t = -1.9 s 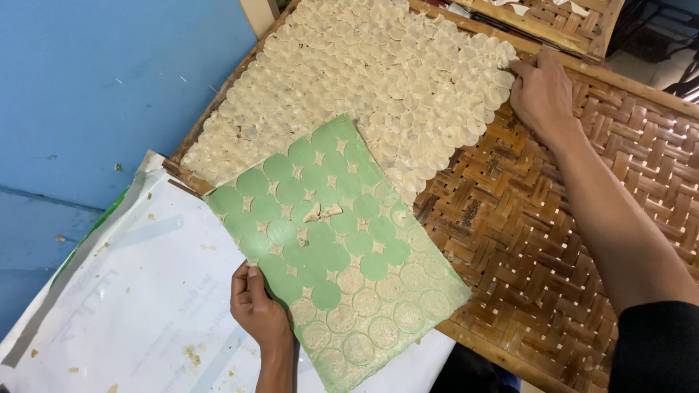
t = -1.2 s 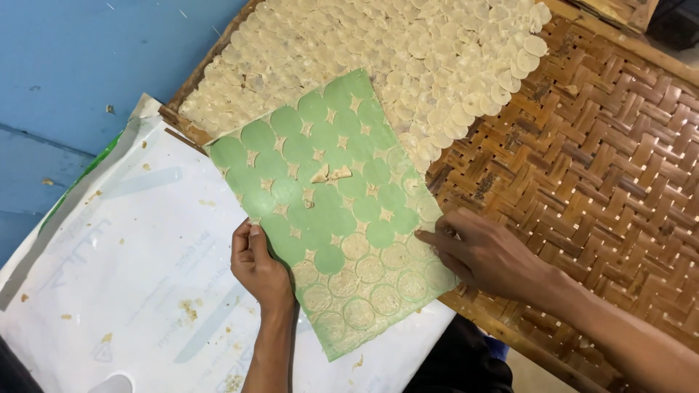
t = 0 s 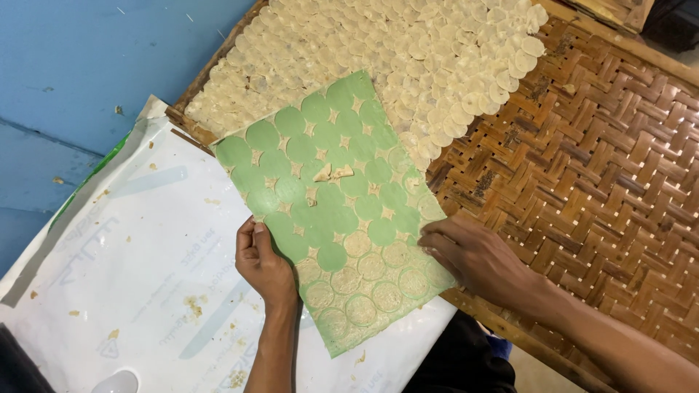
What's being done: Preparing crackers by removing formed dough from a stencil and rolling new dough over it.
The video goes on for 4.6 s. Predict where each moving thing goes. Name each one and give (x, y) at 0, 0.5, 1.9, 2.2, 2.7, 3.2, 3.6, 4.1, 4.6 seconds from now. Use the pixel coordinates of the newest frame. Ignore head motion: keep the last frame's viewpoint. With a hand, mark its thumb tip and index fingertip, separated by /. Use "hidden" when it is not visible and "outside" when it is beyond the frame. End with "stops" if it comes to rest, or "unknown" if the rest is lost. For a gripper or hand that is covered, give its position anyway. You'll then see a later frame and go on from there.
green stencil sheet: (337, 212) (346, 210) (349, 208) (350, 210) (319, 193) (318, 196) (318, 197) (325, 193) (326, 194)
round dough cracker: (422, 245) (464, 191) (558, 26) hidden hidden hidden hidden hidden hidden
round dough cracker: (395, 254) (398, 252) (398, 249) (398, 254) (378, 233) (380, 238) (383, 245) (531, 100) (574, 14)
round dough cracker: hidden (442, 271) (440, 269) (441, 274) hidden hidden hidden (426, 245) (426, 244)
round dough cracker: (413, 283) (414, 280) (412, 278) (413, 284) (397, 260) stops
round dough cracker: (357, 243) (359, 241) (359, 237) (360, 241) (339, 226) (339, 228) (338, 228) (343, 222) (341, 222)
round dough cracker: (372, 266) (373, 263) (372, 260) (372, 265) (355, 248) (355, 251) (355, 250) (359, 244) (358, 243)
left hand: (256, 227)/(258, 217) (261, 223)/(268, 215) (258, 219)/(272, 202) (278, 224)/(284, 197) (241, 223)/(254, 195) (241, 227)/(254, 202) (238, 226)/(255, 200) (247, 221)/(268, 200) (244, 221)/(267, 201)
right hand: (429, 248)/(425, 245) (483, 190)/(473, 185) (568, 24)/outside (508, 101)/(514, 76) (413, 246)/(396, 227) (388, 238)/(385, 228) (398, 244)/(393, 241) (547, 102)/(541, 91) (578, 15)/(581, 7)

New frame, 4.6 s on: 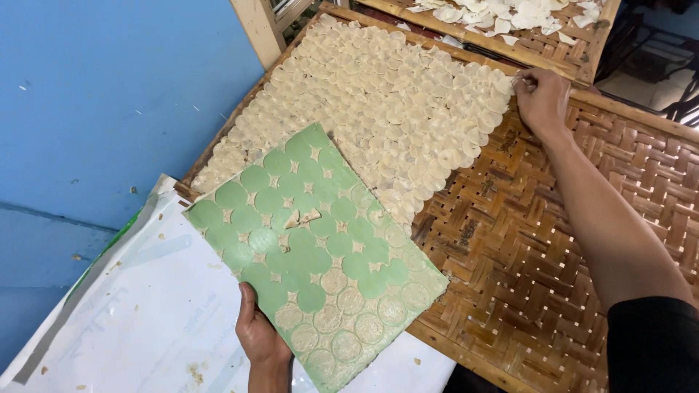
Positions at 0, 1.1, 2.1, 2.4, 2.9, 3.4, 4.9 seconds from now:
round dough cracker: (415, 296) (413, 297) (407, 299) (409, 298) (430, 293) (505, 133) (520, 92)
left hand: (242, 287)/(264, 266) (240, 293)/(256, 270) (240, 295)/(251, 273) (240, 295)/(252, 272) (241, 295)/(255, 272) (244, 291)/(263, 267) (241, 292)/(261, 270)
right hand: (519, 83)/(520, 77) (432, 254)/(420, 244) (418, 297)/(411, 292) (419, 300)/(414, 296) (437, 296)/(426, 291) (517, 127)/(514, 125) (537, 77)/(535, 71)

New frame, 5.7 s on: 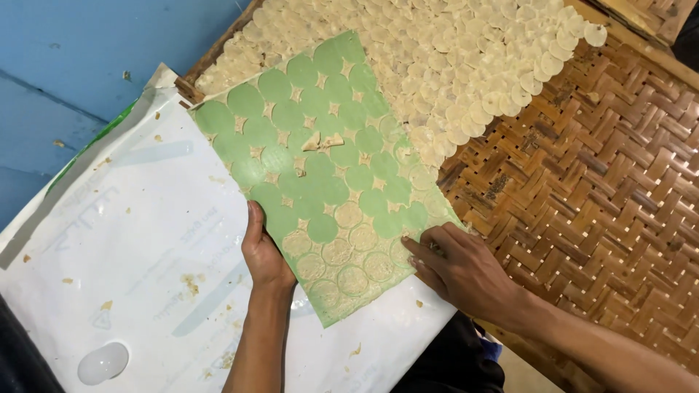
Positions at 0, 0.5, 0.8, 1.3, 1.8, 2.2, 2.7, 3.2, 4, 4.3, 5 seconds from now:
round dough cracker: (405, 253) (401, 254) (404, 254) (404, 255) (412, 260) (538, 108) (597, 35) (598, 34) hidden hidden hidden
round dough cracker: (348, 215) (343, 216) (345, 216) (346, 217) (347, 216) (354, 214) (357, 212) (354, 211) (339, 212) (334, 215) (329, 218)
left hand: (252, 207)/(264, 184) (250, 206)/(260, 182) (251, 207)/(261, 183) (251, 205)/(261, 181) (252, 207)/(262, 184) (255, 204)/(278, 185) (255, 202)/(278, 184) (255, 201)/(278, 183) (246, 204)/(258, 178) stops
right hand: (414, 259)/(405, 242) (410, 255)/(405, 249) (409, 253)/(404, 243) (408, 250)/(406, 247) (426, 259)/(420, 253) (550, 106)/(547, 98) (607, 36)/(610, 25) (618, 41)/(627, 2) (389, 259)/(386, 253) (385, 225)/(384, 217) (356, 215)/(334, 195)

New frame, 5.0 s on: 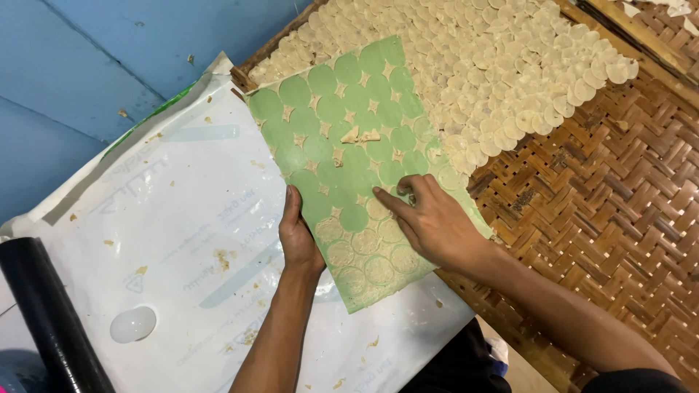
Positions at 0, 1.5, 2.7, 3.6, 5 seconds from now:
round dough cracker: (379, 207) (605, 112) (649, 71) stops
round dough cracker: hidden hidden hidden (459, 182) (590, 120)
left hand: (292, 186)/(304, 169) (299, 187)/(320, 169) (298, 189)/(314, 170) (301, 188)/(315, 170) (303, 187)/(323, 170)
right hand: (397, 210)/(378, 190) (611, 114)/(606, 112) (498, 172)/(493, 161) (462, 183)/(464, 175) (602, 115)/(601, 106)

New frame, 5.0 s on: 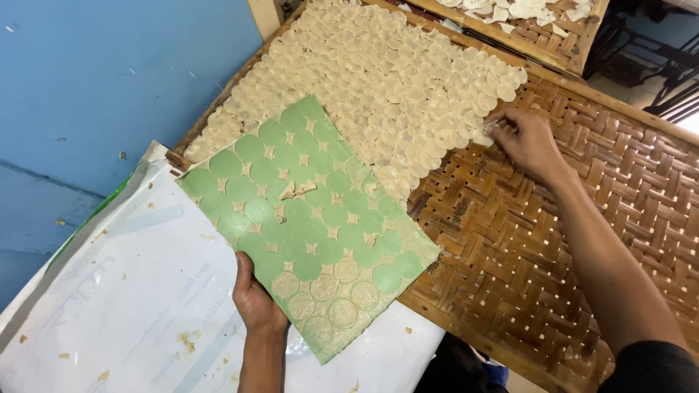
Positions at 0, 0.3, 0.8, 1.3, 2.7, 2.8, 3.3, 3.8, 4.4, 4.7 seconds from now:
round dough cracker: (483, 136) (506, 98) (507, 95) (505, 97) hidden hidden hidden hidden hidden hidden
round dough cracker: hidden hidden hidden hidden (407, 236) (406, 236) (403, 228) (404, 234) (441, 186) (478, 141)
right hand: (490, 130)/(487, 123) (510, 97)/(514, 92) (511, 99)/(520, 88) (519, 95)/(515, 76) (417, 233)/(406, 223) (415, 232)/(408, 222) (406, 231)/(403, 219) (404, 237)/(405, 230) (455, 187)/(449, 181) (489, 136)/(488, 135)

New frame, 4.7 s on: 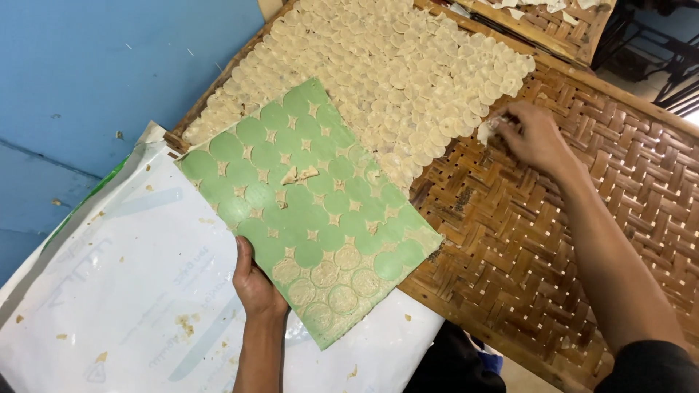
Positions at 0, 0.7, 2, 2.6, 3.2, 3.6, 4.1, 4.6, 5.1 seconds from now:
round dough cracker: (486, 131) (512, 89) hidden hidden hidden hidden hidden hidden hidden
round dough cracker: (347, 258) (347, 256) (333, 260) (331, 269) (457, 175) (496, 105) (497, 104) (472, 117) (472, 117)
left hand: (239, 241)/(259, 221) (240, 241)/(261, 221) (235, 240)/(245, 218) (233, 239)/(245, 218) (238, 237)/(250, 215) (242, 239)/(254, 216) (240, 239)/(253, 215) (233, 242)/(244, 218) (235, 241)/(244, 219)
right hand: (498, 125)/(497, 124) (517, 93)/(520, 90) (355, 255)/(334, 244) (343, 266)/(349, 266) (469, 174)/(466, 164) (505, 103)/(506, 95) (505, 100)/(504, 92) (394, 238)/(386, 228) (363, 289)/(353, 278)

